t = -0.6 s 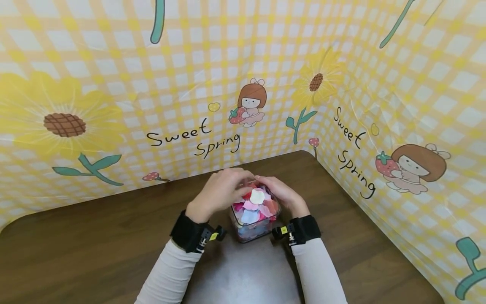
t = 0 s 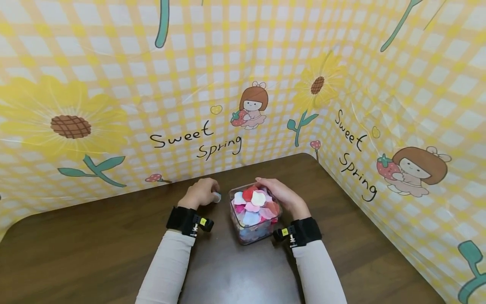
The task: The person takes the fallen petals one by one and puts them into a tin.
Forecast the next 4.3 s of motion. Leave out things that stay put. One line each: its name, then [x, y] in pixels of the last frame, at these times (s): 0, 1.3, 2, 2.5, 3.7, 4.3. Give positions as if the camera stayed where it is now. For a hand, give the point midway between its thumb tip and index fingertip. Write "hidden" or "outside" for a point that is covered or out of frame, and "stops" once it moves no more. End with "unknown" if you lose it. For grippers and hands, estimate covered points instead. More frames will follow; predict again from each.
clear square tin of colorful petals: [254, 216] [254, 215] [256, 219] [254, 216] [204, 218] [196, 216]
pale blue-white petal: [217, 198] [223, 177] [232, 189] [239, 198] hidden hidden
left hand: [213, 195] [219, 176] [257, 196] [225, 197] [157, 268] [161, 262]
right hand: [248, 183] [248, 183] [248, 183] [249, 183] [209, 211] [198, 211]

